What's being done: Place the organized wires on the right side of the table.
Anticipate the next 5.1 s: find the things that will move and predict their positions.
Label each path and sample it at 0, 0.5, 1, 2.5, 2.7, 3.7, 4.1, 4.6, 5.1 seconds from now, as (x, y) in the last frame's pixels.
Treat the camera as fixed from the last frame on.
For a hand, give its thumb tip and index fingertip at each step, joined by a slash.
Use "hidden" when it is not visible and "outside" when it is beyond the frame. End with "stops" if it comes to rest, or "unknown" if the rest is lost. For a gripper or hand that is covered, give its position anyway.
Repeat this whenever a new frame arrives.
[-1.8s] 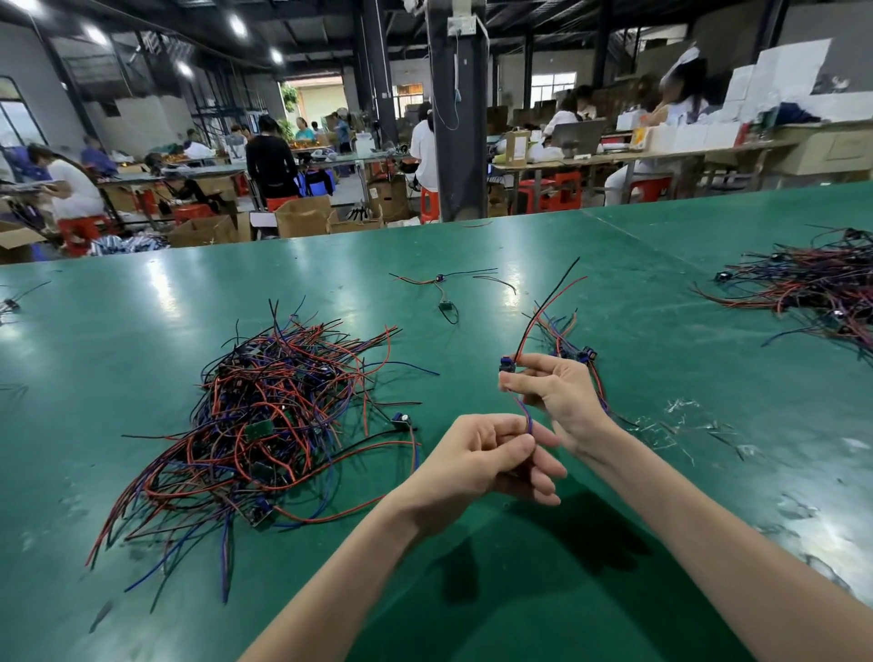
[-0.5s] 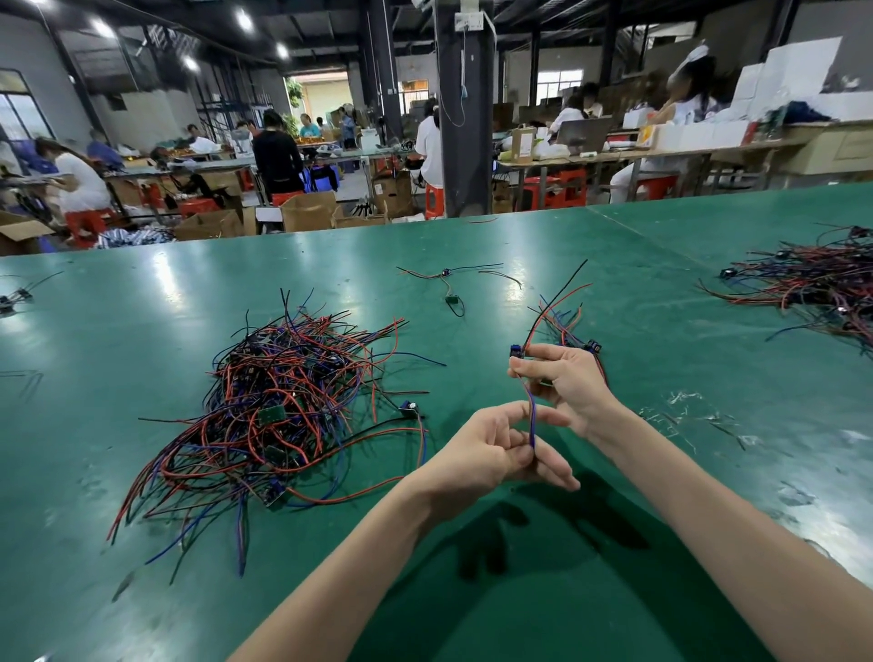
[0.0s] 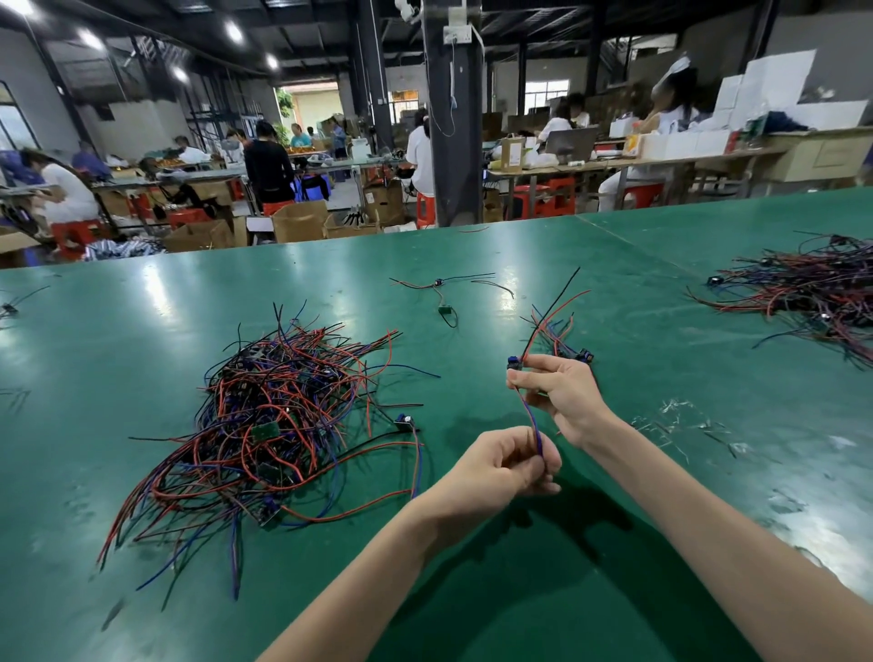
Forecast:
small circuit board with red, black and blue wires: (516, 366) (526, 362) (515, 357) (492, 379) (497, 381) (542, 345) (533, 350) (518, 366) (503, 370)
left hand: (538, 461)/(555, 466) (537, 500)/(572, 505) (490, 409)/(502, 405) (515, 427)/(530, 439) (526, 437)/(541, 440) (539, 458)/(547, 485) (534, 473)/(533, 507) (544, 480)/(545, 520) (510, 412)/(518, 442)
right hand: (505, 377)/(510, 365) (513, 373)/(519, 363) (503, 372)/(506, 363) (479, 394)/(488, 380) (483, 395)/(491, 381) (527, 358)/(538, 349) (519, 363)/(531, 352) (508, 377)/(512, 367) (493, 387)/(496, 380)

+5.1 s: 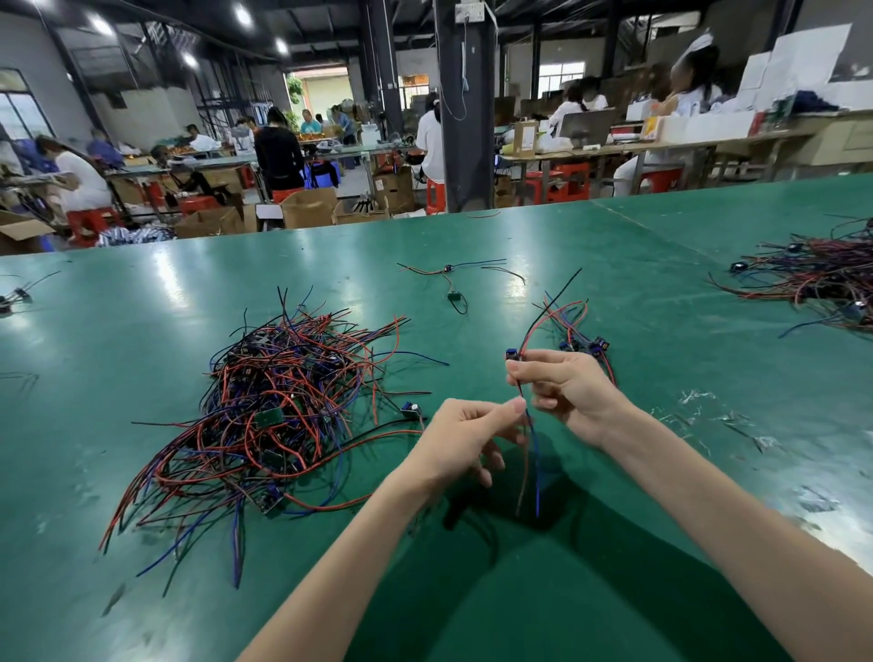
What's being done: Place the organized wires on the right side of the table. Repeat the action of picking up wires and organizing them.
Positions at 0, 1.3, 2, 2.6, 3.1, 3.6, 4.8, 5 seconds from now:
small circuit board with red, black and blue wires: (514, 356) (574, 347) (577, 346) hidden hidden hidden hidden hidden
small circuit board with red, black and blue wires: (411, 410) (411, 410) (417, 407) (502, 382) (502, 401) (496, 409) (521, 427) (521, 424)
left hand: (522, 401)/(529, 432) (599, 474)/(632, 498) (428, 396)/(413, 394) (500, 397)/(481, 366) (485, 374)/(502, 382) (490, 385)/(487, 385) (489, 404)/(487, 407) (487, 392)/(487, 405)
right hand: (503, 374)/(507, 367) (577, 344)/(584, 341) (515, 385)/(513, 376) (497, 370)/(485, 384) (493, 389)/(480, 396) (486, 393)/(470, 410) (498, 417)/(502, 442) (497, 414)/(499, 439)

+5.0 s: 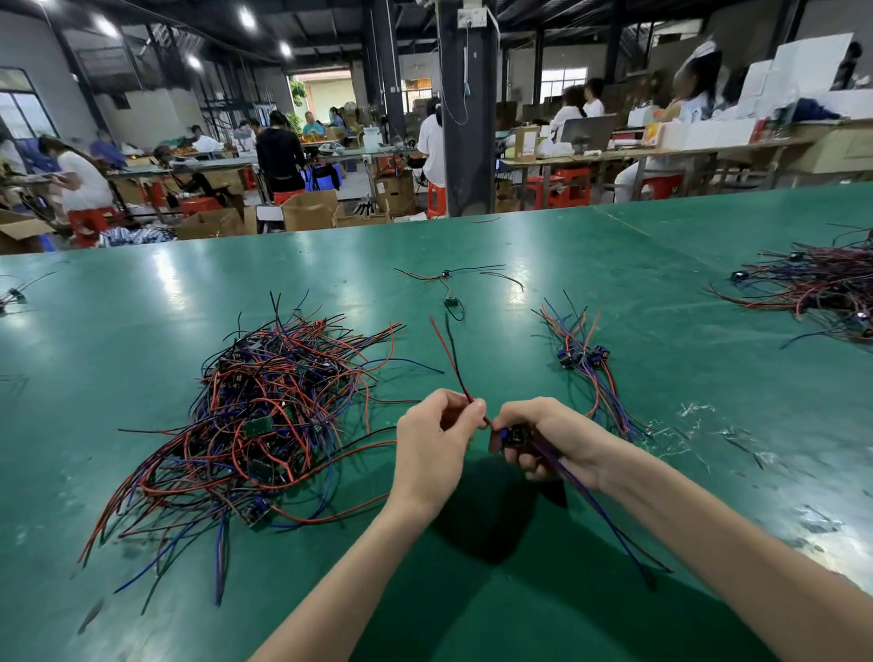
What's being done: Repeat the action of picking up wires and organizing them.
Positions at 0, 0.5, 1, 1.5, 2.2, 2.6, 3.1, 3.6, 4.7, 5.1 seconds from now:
small circuit board with red, black and blue wires: (514, 437) (506, 441) (507, 429) (507, 426) (515, 429) (512, 435) (510, 443) (502, 459) (504, 444) (504, 434)
left hand: (480, 403)/(480, 416) (476, 403)/(476, 419) (467, 389)/(476, 406) (436, 378)/(452, 389) (392, 359)/(401, 368) (396, 357)/(405, 364) (382, 365)/(401, 378) (390, 362)/(398, 388) (382, 355)/(399, 370) (484, 404)/(492, 413)
right hand: (490, 426)/(492, 451) (487, 425)/(486, 464) (485, 414)/(482, 436) (485, 408)/(481, 431) (495, 413)/(492, 434) (492, 417)/(490, 438) (489, 427)/(489, 449) (481, 445)/(484, 468) (483, 428)/(482, 450) (486, 413)/(490, 436)

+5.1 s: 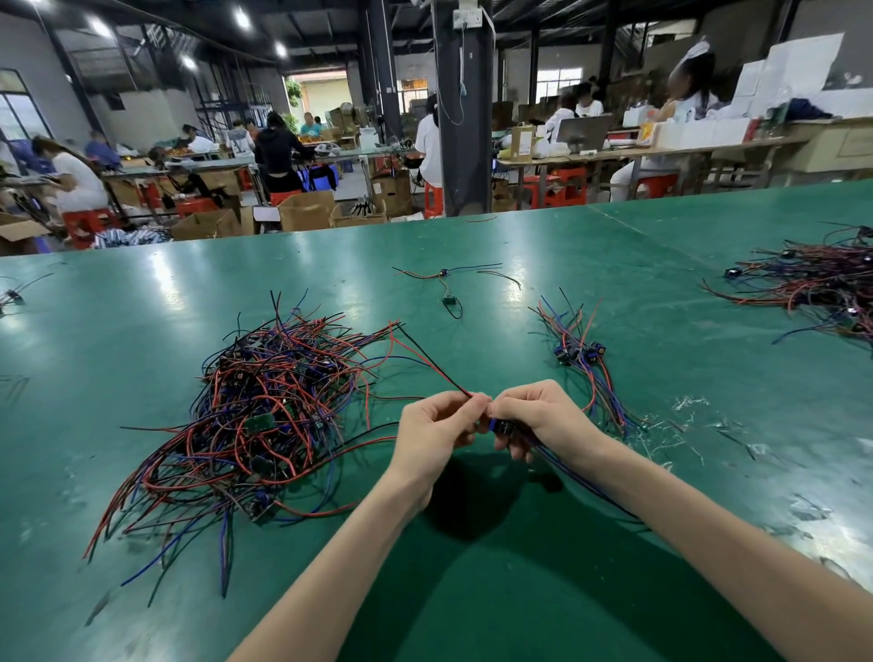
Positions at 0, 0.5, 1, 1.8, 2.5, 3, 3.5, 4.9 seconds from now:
small circuit board with red, black and blue wires: (503, 427) (495, 439) (497, 444) (496, 447) (493, 448) (505, 395) (496, 392) (509, 383)
left hand: (483, 399)/(491, 407) (401, 362)/(406, 371) (387, 357)/(401, 368) (381, 364)/(395, 372) (387, 361)/(403, 372) (490, 406)/(506, 417) (506, 413)/(512, 412) (512, 427)/(514, 438)
right hand: (485, 408)/(490, 430) (476, 425)/(477, 445) (476, 431)/(478, 453) (471, 432)/(471, 457) (470, 432)/(468, 456) (494, 376)/(479, 390) (490, 374)/(473, 387) (498, 402)/(500, 381)

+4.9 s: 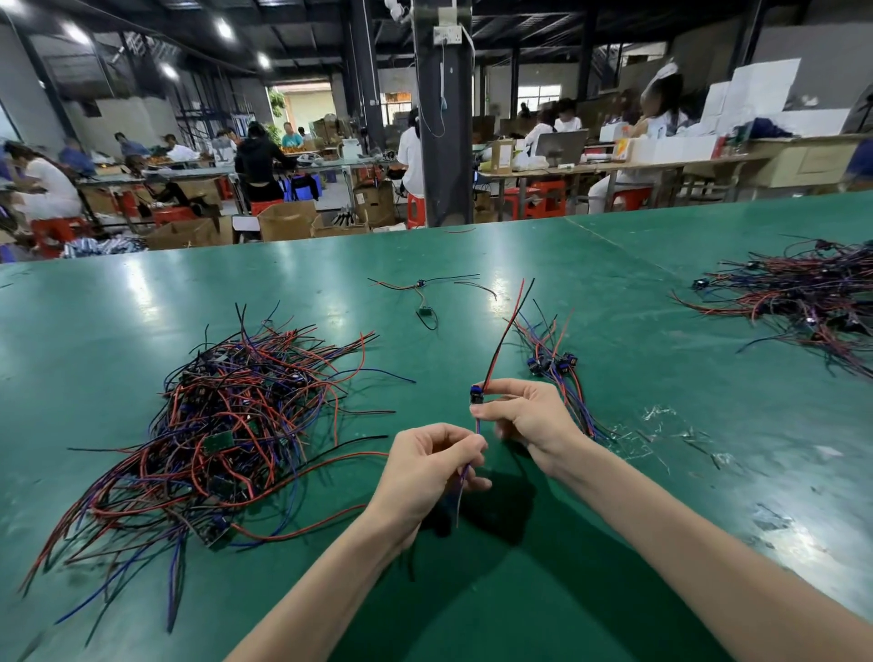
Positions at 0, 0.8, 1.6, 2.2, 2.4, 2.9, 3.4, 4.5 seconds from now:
small circuit board with red, black and blue wires: (477, 396) (477, 395) (492, 385) (485, 383) (487, 380) (499, 354) (460, 391) (541, 363)
left hand: (480, 441)/(482, 452) (467, 455)/(461, 475) (472, 473)/(473, 492) (481, 469)/(478, 479) (485, 476)/(474, 488) (443, 479)/(436, 498) (448, 434)/(468, 446) (487, 459)/(503, 472)
right hand: (468, 415)/(470, 393) (469, 412)/(472, 393) (485, 399)/(488, 380) (478, 399)/(482, 383) (478, 396)/(484, 380) (490, 371)/(500, 356) (457, 413)/(457, 400) (559, 366)/(561, 366)

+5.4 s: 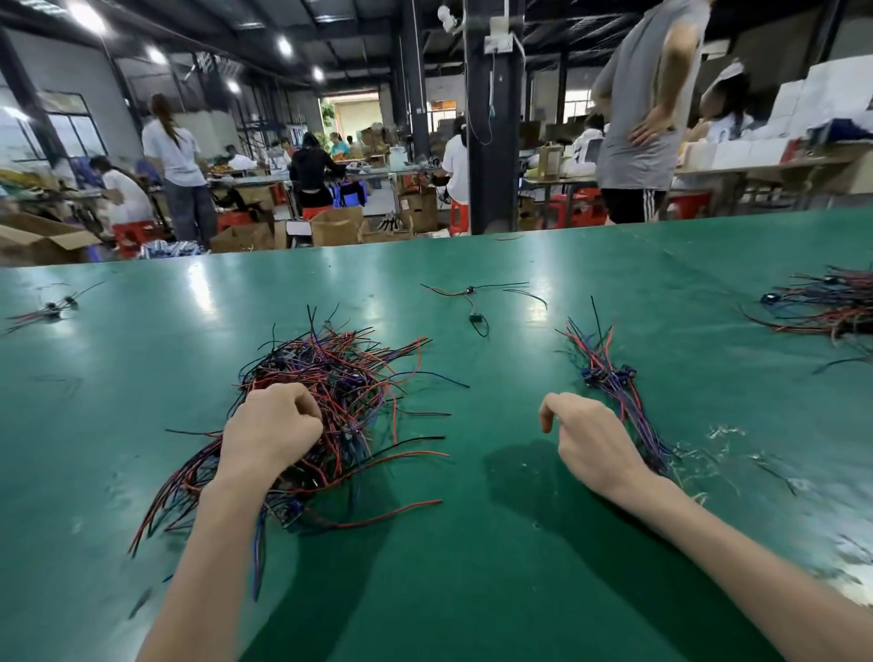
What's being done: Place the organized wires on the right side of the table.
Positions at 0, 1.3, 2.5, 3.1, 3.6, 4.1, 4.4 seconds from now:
small green circuit board with wires: hidden (349, 272) (513, 450) (505, 436) (500, 442) (521, 446) (529, 457)
left hand: (300, 422)/(322, 418) (367, 249)/(363, 248) (535, 467)/(499, 426) (513, 445)/(492, 424) (491, 416)/(487, 426) (490, 413)/(484, 424) (494, 419)/(483, 432)
right hand: (575, 426)/(549, 424) (531, 433)/(519, 435) (504, 443)/(502, 435) (504, 431)/(503, 434) (498, 448)/(500, 437) (508, 440)/(508, 436) (499, 443)/(503, 454)

